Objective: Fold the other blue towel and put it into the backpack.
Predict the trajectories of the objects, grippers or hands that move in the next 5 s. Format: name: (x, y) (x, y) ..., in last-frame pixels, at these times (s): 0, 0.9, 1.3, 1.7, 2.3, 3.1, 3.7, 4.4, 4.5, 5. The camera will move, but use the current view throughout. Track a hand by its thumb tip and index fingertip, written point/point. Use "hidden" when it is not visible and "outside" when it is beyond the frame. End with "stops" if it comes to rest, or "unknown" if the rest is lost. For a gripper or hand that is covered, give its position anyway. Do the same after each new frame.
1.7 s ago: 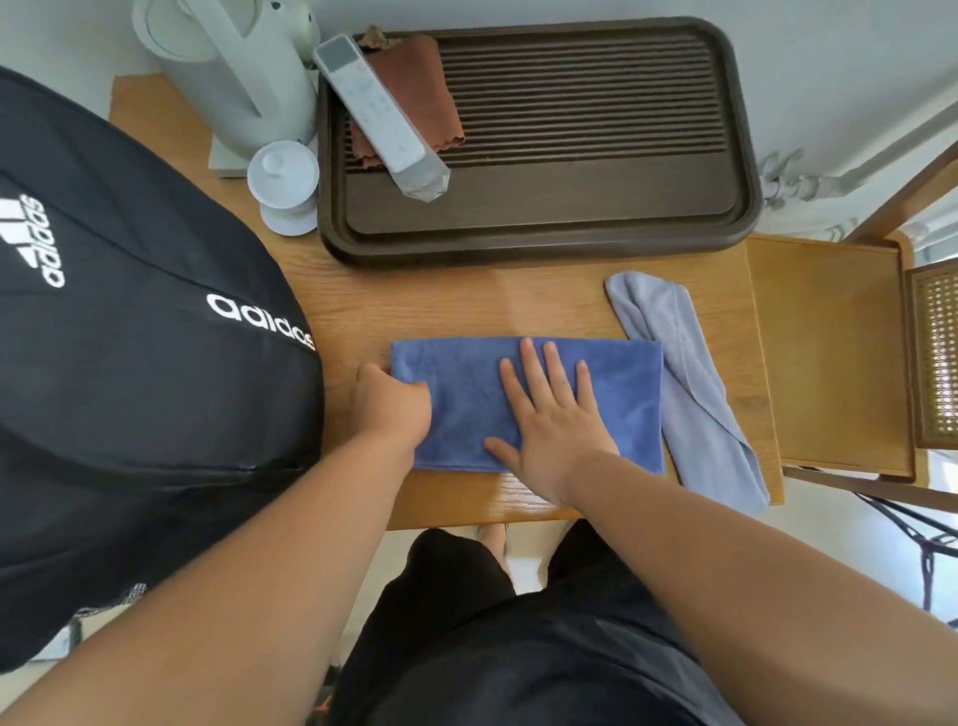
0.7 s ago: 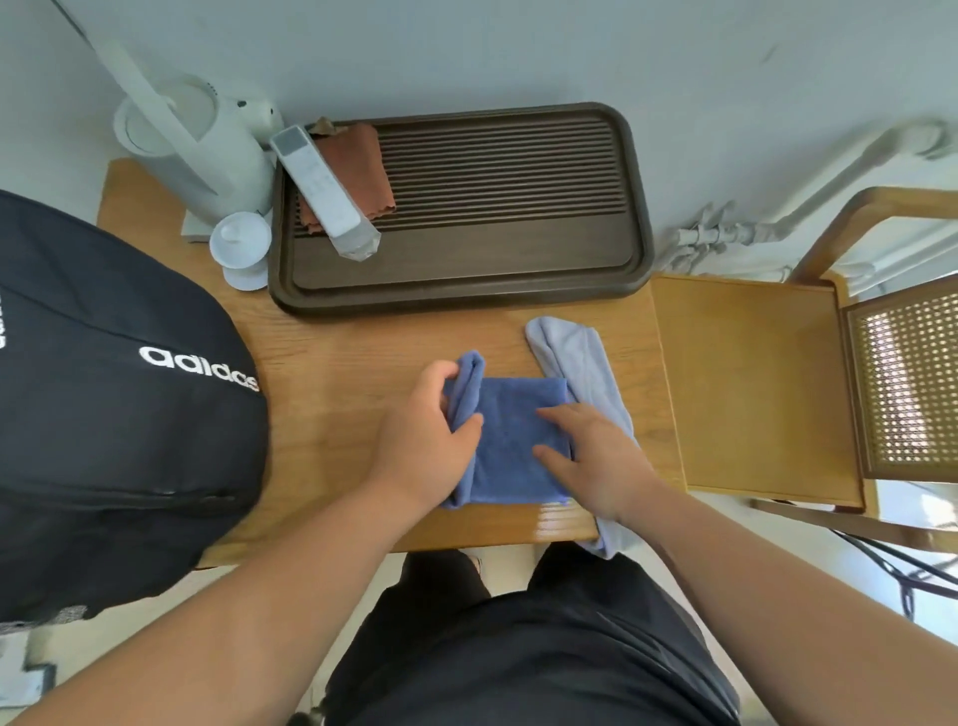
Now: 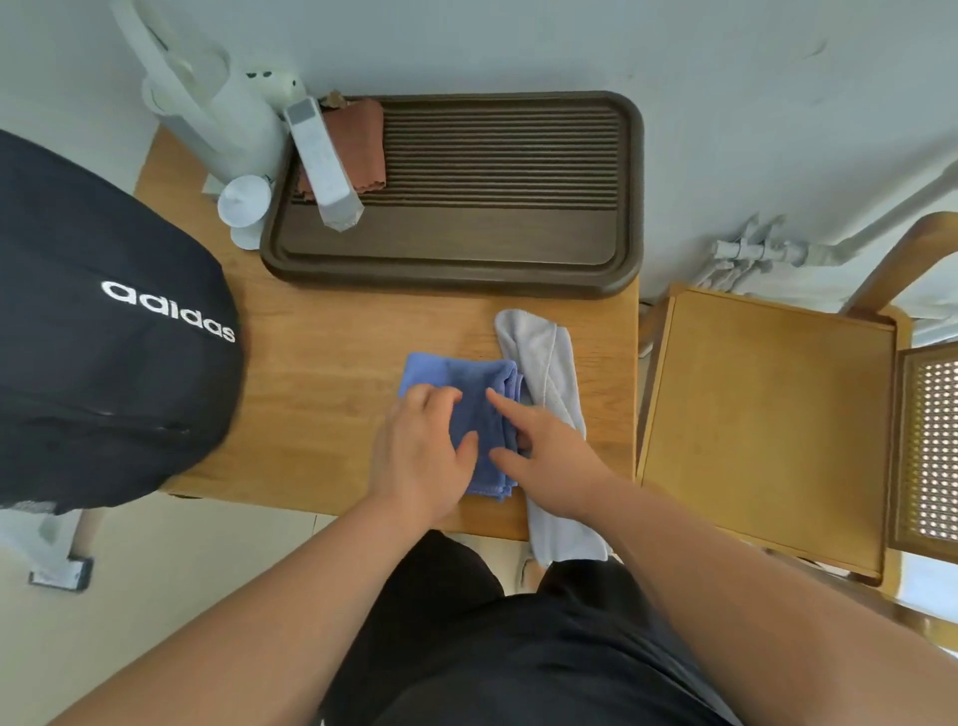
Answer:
blue towel: (473, 421) (449, 426) (414, 433) (432, 434) (425, 431) (425, 431) (453, 441) (416, 392) (407, 378) (416, 385)
gray towel: (554, 401) (554, 401) (544, 488) (554, 501) (571, 511) (559, 466) (554, 383) (554, 340) stops
left hand: (471, 431)/(454, 392) (494, 467)/(448, 381) (421, 435)/(381, 392) (430, 450)/(390, 390) (531, 555)/(506, 526) (554, 405)/(541, 419) (433, 431)/(395, 383) (390, 375)/(380, 376) (386, 356)/(379, 357) (420, 434)/(402, 368)
right hand: (494, 449)/(493, 380) (496, 439)/(479, 386) (454, 426)/(451, 400) (486, 422)/(497, 355) (532, 417)/(533, 368) (565, 450)/(584, 437) (557, 289)/(581, 217) (460, 368)/(452, 347) (452, 384)/(448, 342) (458, 402)/(460, 378)

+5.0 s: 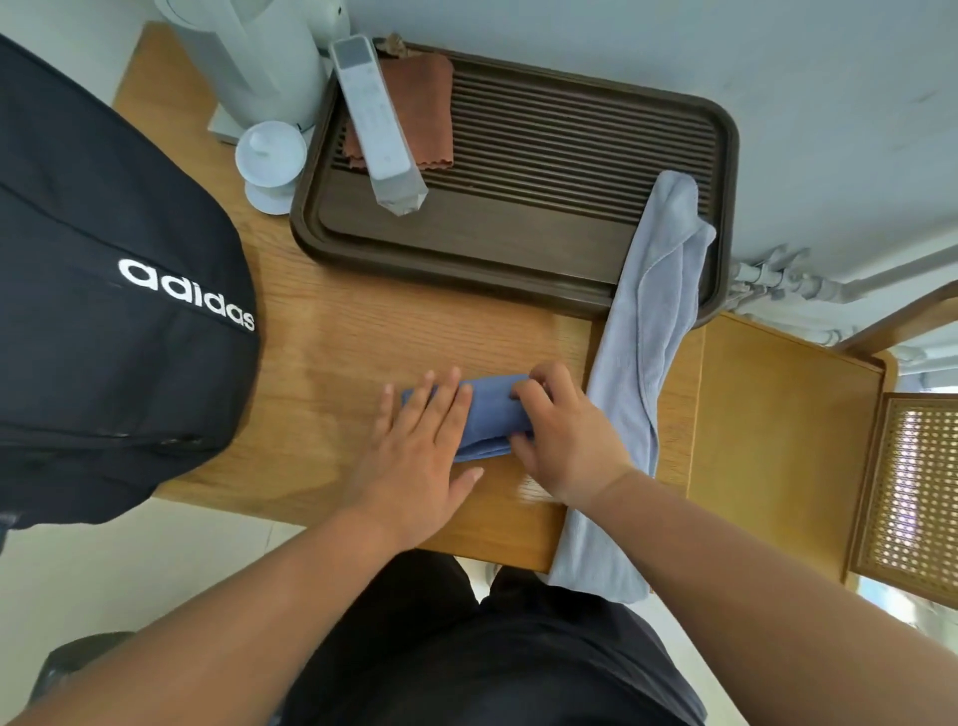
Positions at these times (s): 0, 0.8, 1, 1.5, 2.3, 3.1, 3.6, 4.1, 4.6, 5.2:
blue towel: (486, 415) (490, 483) (469, 503) (300, 444) hidden outside outside outside outside outside
left hand: (477, 463)/(459, 385) (490, 491)/(465, 443) (454, 516)/(450, 493) (312, 406)/(268, 359) unknown
right hand: (517, 429)/(521, 403) (525, 456)/(506, 439) (499, 484)/(467, 453) (411, 357)/(383, 207) unknown

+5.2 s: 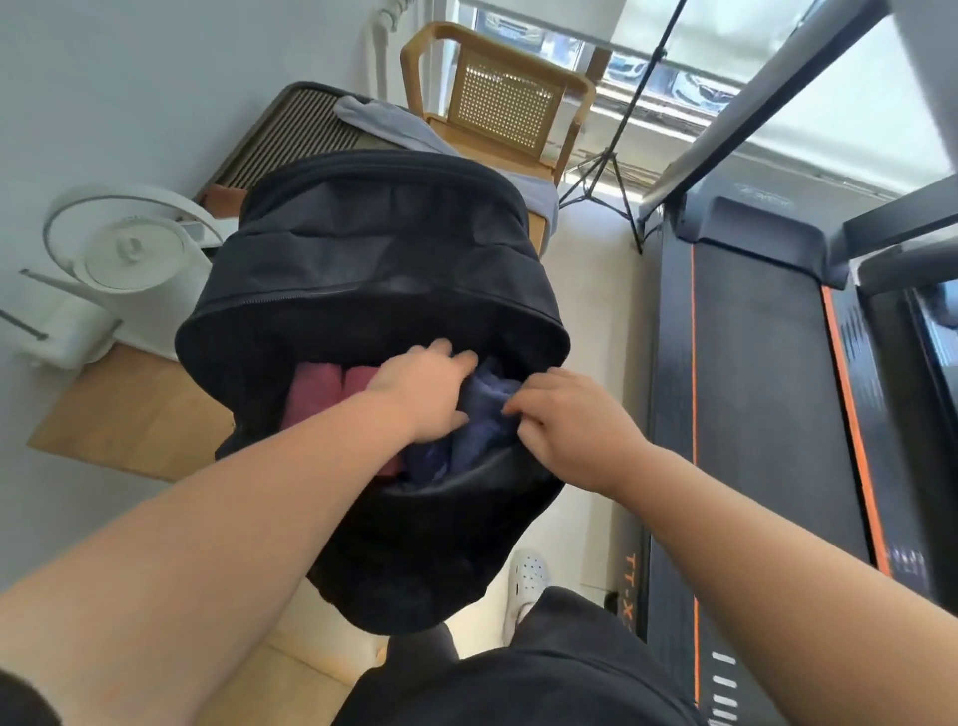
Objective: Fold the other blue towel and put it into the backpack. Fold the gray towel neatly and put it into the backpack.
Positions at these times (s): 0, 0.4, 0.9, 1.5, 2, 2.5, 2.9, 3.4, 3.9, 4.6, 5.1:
blue towel: (484, 419) (476, 406) (465, 404) (459, 418) (558, 406) hidden hidden hidden hidden hidden hidden
gray towel: (427, 139) (427, 139) (427, 139) (427, 139) (427, 139) (427, 139) (427, 139) (427, 139) (427, 139) (472, 147) (539, 155)
left hand: (466, 414)/(466, 362) (452, 401)/(444, 362) (400, 393)/(424, 374) (416, 438)/(435, 387) (535, 310)/(531, 293) (682, 222)/(653, 190) (635, 193)/(601, 174) (546, 169)/(511, 158) (488, 169)/(458, 166) (493, 154)/(455, 144) (532, 142)/(534, 140)
right hand: (528, 416)/(510, 419) (471, 438)/(469, 398) (472, 458)/(447, 394) (458, 415)/(464, 398) (604, 270)/(589, 247) (716, 230)/(704, 181) (684, 191)/(675, 156) (598, 157)/(585, 143) (517, 157)/(498, 158) (495, 143)/(492, 144) (542, 140)/(541, 131)

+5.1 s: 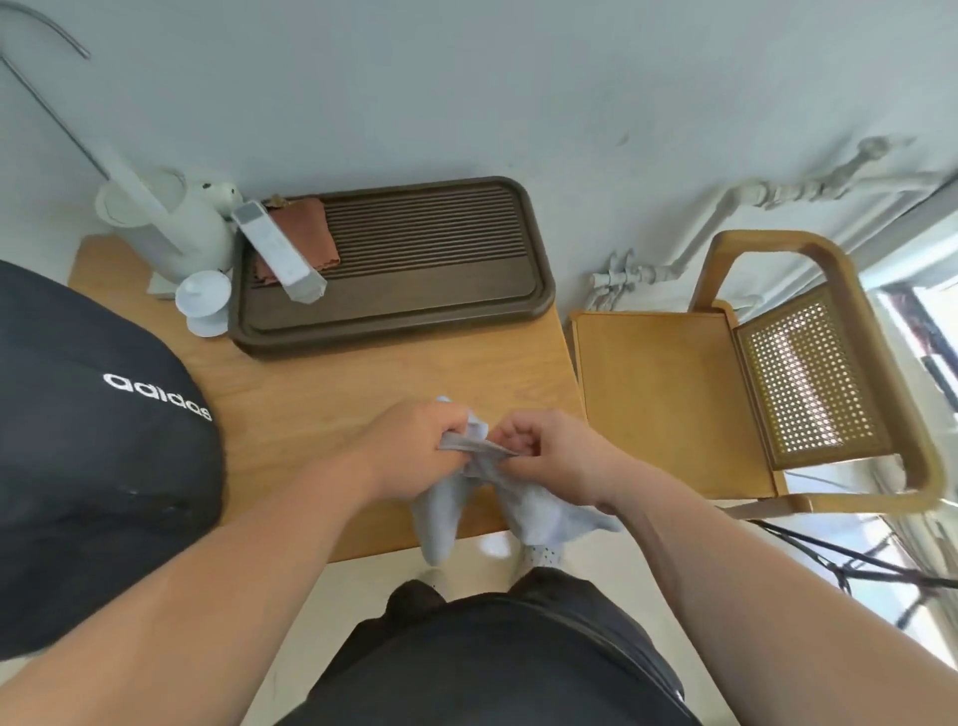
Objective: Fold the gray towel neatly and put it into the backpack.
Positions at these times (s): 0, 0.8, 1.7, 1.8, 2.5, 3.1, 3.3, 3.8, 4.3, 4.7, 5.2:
gray towel: (491, 473) (415, 503) (445, 499) (450, 485) (468, 436) (462, 428) (459, 419) (448, 428) (436, 426) (420, 445) (418, 434)
left hand: (468, 453)/(443, 454) (383, 432)/(379, 458) (362, 442)/(341, 465) (368, 432)/(346, 451) (349, 368)/(344, 379) (463, 444)/(413, 390) (459, 436)/(413, 372) (364, 459)/(319, 433) (303, 513)/(300, 528) (256, 571)/(252, 555) (273, 527)/(286, 539)
right hand: (496, 466)/(493, 457) (453, 502)/(493, 507) (594, 459)/(592, 455) (606, 430)/(593, 415) (555, 341)/(549, 331) (490, 417)/(504, 364) (489, 412)/(509, 362) (450, 436)/(446, 385) (431, 490)/(418, 423) (447, 482)/(420, 427) (424, 516)/(401, 458)

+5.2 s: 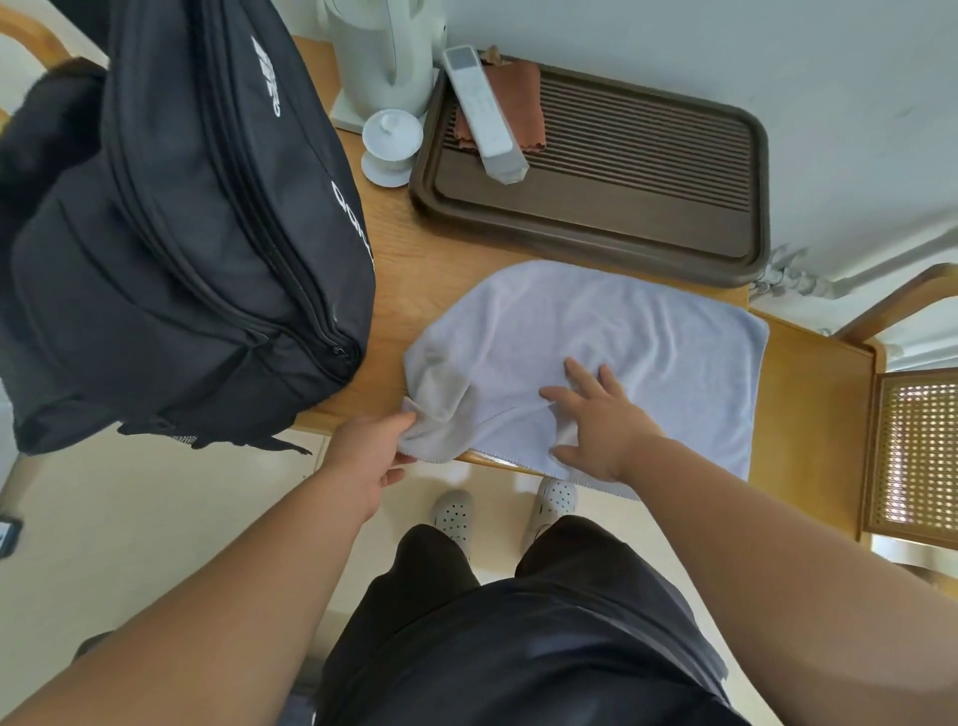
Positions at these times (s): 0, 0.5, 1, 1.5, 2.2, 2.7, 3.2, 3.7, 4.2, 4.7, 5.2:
gray towel: (576, 367) (590, 377) (593, 374) (592, 353) (593, 357) (603, 359) (603, 364) (535, 374) (605, 376) (645, 375) (630, 382)
left hand: (413, 406)/(418, 421) (409, 382)/(405, 409) (432, 402)/(428, 409) (434, 425)/(422, 430) (402, 446)/(392, 449) (450, 434)/(436, 450) (453, 460)/(449, 468) (392, 411)/(386, 419) (529, 433)/(529, 427) (596, 439)/(597, 431) (517, 404)/(486, 387)
right hand: (555, 450)/(545, 384) (563, 454)/(613, 376) (523, 388)/(533, 339) (444, 381)/(425, 337) (454, 383)/(441, 385) (473, 371)/(513, 394) (475, 355)/(478, 352) (430, 236)/(437, 224) (568, 286)/(566, 252) (620, 281)/(610, 253) (603, 380)/(616, 322)

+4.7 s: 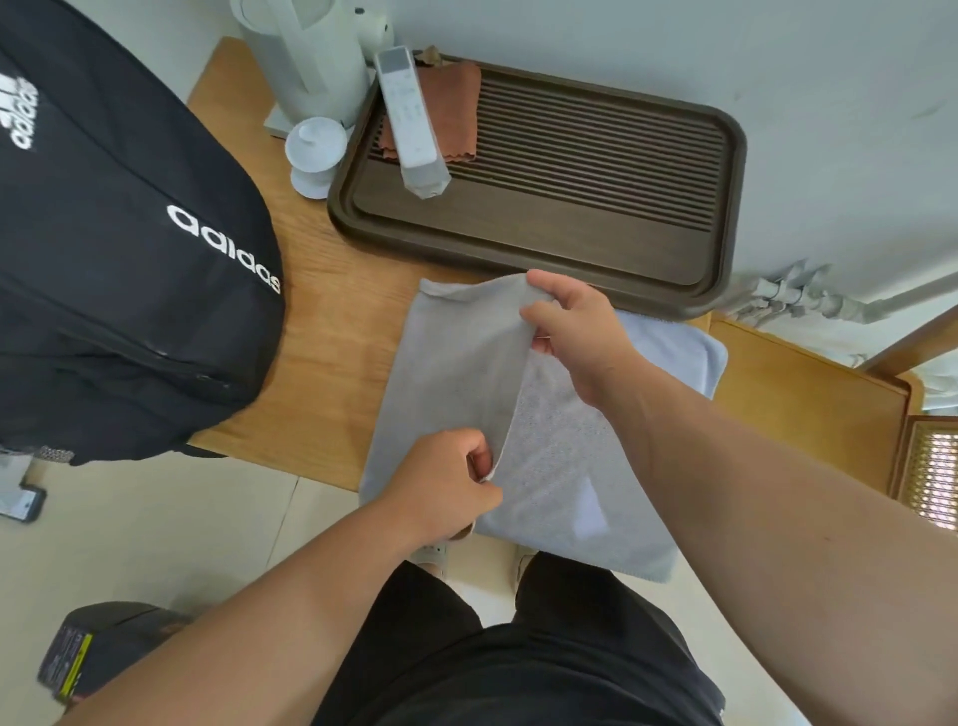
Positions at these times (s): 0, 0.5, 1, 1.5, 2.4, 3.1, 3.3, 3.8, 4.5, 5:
gray towel: (546, 419) (545, 422) (519, 449) (515, 440) (520, 431) (514, 426) (493, 412) (492, 412) (499, 422) (492, 424)
left hand: (483, 488)/(481, 480) (416, 437)/(388, 417) (370, 477)/(352, 487) (396, 367)/(390, 328) (409, 296)/(413, 319) (454, 415)/(420, 332) (442, 397)/(405, 298) (453, 415)/(433, 383) (485, 510)/(464, 498) (448, 528)/(456, 528)
right hand: (526, 311)/(527, 276) (510, 419)/(537, 353) (472, 494)/(506, 404) (476, 404)/(519, 345) (465, 416)/(513, 348) (460, 381)/(503, 316) (469, 391)/(509, 320) (490, 375)/(519, 322) (488, 382)/(487, 341) (474, 392)/(486, 324)

